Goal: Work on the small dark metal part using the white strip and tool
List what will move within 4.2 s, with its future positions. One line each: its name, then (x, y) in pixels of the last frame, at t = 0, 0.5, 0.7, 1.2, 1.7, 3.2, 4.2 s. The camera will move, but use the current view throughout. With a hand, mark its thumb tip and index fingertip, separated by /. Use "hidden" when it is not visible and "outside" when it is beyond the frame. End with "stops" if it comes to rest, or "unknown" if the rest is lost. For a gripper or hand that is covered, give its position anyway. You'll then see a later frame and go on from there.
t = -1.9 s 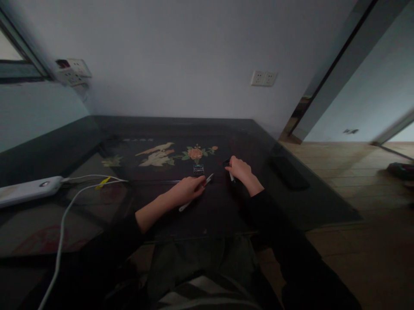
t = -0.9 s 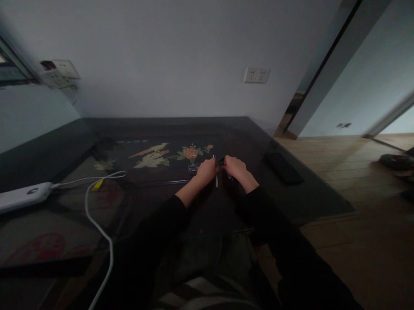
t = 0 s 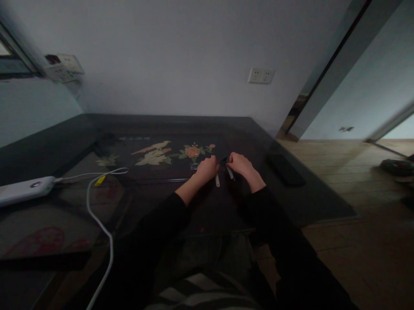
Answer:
small dark metal blade case: (195, 167) (195, 167) (195, 167) (194, 169) (198, 175) stops
left hand: (217, 166)/(215, 163) (204, 155)/(203, 156) (187, 161)/(187, 160) (194, 176)/(194, 166) unknown
right hand: (229, 164)/(230, 162) (226, 151)/(226, 150) (203, 164)/(202, 158) (199, 167)/(198, 164) (201, 171)/(200, 171) (198, 168)/(204, 164) (198, 161)/(201, 161)

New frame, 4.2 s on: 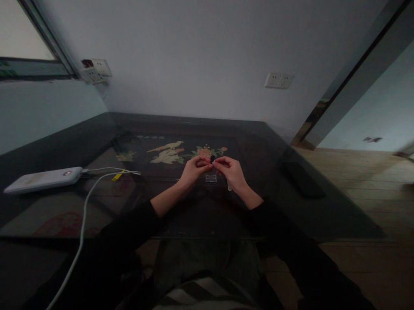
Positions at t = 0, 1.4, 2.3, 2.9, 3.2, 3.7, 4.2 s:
left hand: (214, 166)/(209, 162) (211, 173)/(211, 173) (208, 177)/(209, 177) (208, 176)/(209, 178) (208, 177)/(208, 176) (209, 177)/(210, 173) (206, 184)/(207, 174)
right hand: (212, 163)/(214, 163) (214, 172)/(214, 172) (214, 177)/(213, 177) (213, 176)/(214, 176) (212, 177)/(215, 176) (213, 175)/(214, 173) (210, 186)/(209, 173)

